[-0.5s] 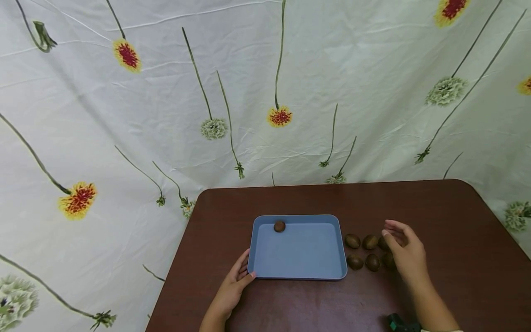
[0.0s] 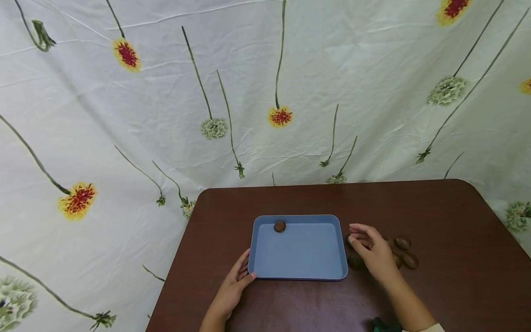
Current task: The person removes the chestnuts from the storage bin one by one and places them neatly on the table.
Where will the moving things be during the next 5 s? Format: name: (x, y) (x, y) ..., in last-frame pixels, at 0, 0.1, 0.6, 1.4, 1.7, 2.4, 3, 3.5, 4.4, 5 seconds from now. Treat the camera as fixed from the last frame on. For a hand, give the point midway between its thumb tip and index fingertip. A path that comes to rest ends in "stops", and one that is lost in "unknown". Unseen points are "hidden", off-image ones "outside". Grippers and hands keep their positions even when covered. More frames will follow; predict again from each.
brown chestnut: (280, 226) (280, 226) (280, 226) (280, 226) (280, 226) (279, 225) (278, 231) (282, 230) (321, 222) (378, 234)
right hand: (338, 231) (331, 233) (301, 239) (280, 235) (275, 232) (268, 225) (267, 231) (271, 231) (309, 222) (367, 232)

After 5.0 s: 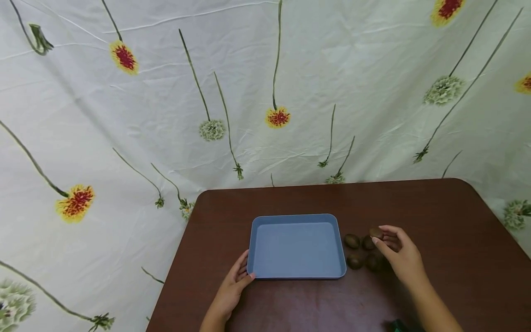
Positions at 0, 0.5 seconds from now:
brown chestnut: (377, 233) (412, 245)
right hand: (366, 232) (401, 244)

